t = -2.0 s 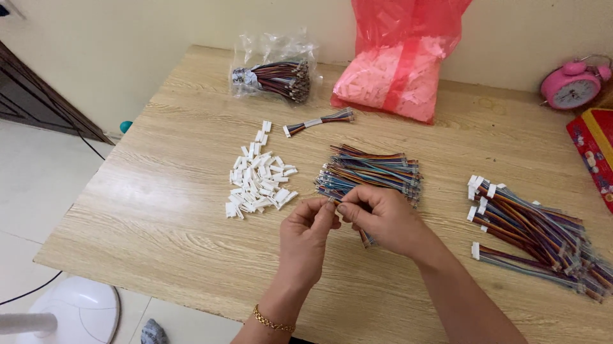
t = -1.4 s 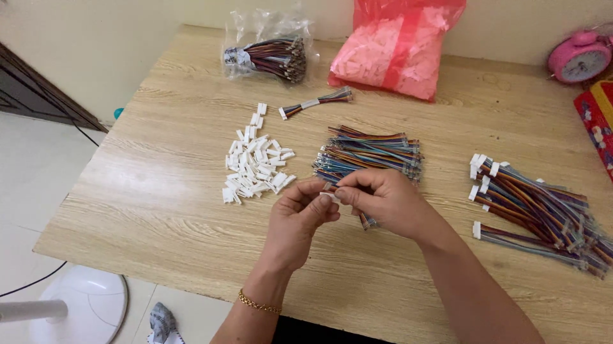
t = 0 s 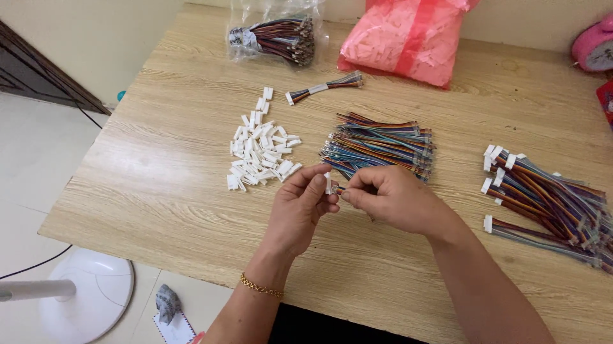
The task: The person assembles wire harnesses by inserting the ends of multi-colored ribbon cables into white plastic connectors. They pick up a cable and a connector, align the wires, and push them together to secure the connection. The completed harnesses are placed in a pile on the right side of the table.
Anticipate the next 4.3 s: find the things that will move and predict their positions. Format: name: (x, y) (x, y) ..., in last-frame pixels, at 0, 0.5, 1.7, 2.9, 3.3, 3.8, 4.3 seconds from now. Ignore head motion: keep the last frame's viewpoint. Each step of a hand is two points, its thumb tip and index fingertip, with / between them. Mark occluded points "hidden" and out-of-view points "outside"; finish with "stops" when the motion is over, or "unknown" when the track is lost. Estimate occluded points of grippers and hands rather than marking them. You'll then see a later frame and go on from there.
multi-colored ribbon cable: (352, 192) (366, 192) (386, 197) (394, 201) (396, 203) (387, 189) (391, 198)
left hand: (318, 176)/(329, 168) (322, 180)/(330, 172) (325, 187)/(330, 172) (326, 190)/(331, 175) (326, 189)/(332, 176) (330, 193)/(333, 178) (333, 193)/(336, 187)

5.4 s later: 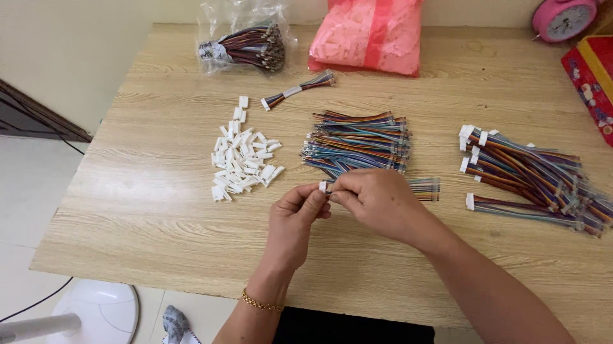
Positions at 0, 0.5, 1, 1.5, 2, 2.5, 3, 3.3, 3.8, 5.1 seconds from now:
white plastic connector: (323, 186) (318, 185) (317, 186) (283, 176) hidden hidden hidden hidden hidden hidden
multi-colored ribbon cable: (381, 189) (375, 188) (372, 189) (336, 181) (330, 179) (319, 183) (318, 180) (317, 180) (304, 180) (332, 191)
left hand: (320, 193)/(326, 188) (316, 193)/(322, 187) (313, 192)/(319, 187) (278, 183)/(282, 177) (297, 183)/(296, 173) (334, 190)/(332, 186) (328, 184)/(332, 184) (327, 184)/(331, 181) (323, 181)/(330, 186) (323, 183)/(327, 188)
right hand: (335, 194)/(336, 193) (332, 196)/(337, 195) (330, 194)/(334, 193) (373, 174)/(370, 175) (361, 172)/(360, 179) (352, 182)/(347, 185) (347, 185)/(342, 183) (347, 186)/(348, 190) (343, 189)/(342, 194) (335, 188)/(333, 185)

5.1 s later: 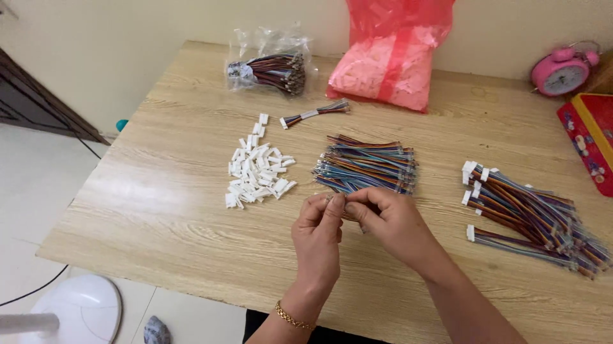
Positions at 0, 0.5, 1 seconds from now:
multi-colored ribbon cable: (345, 208) (348, 211) (353, 220)

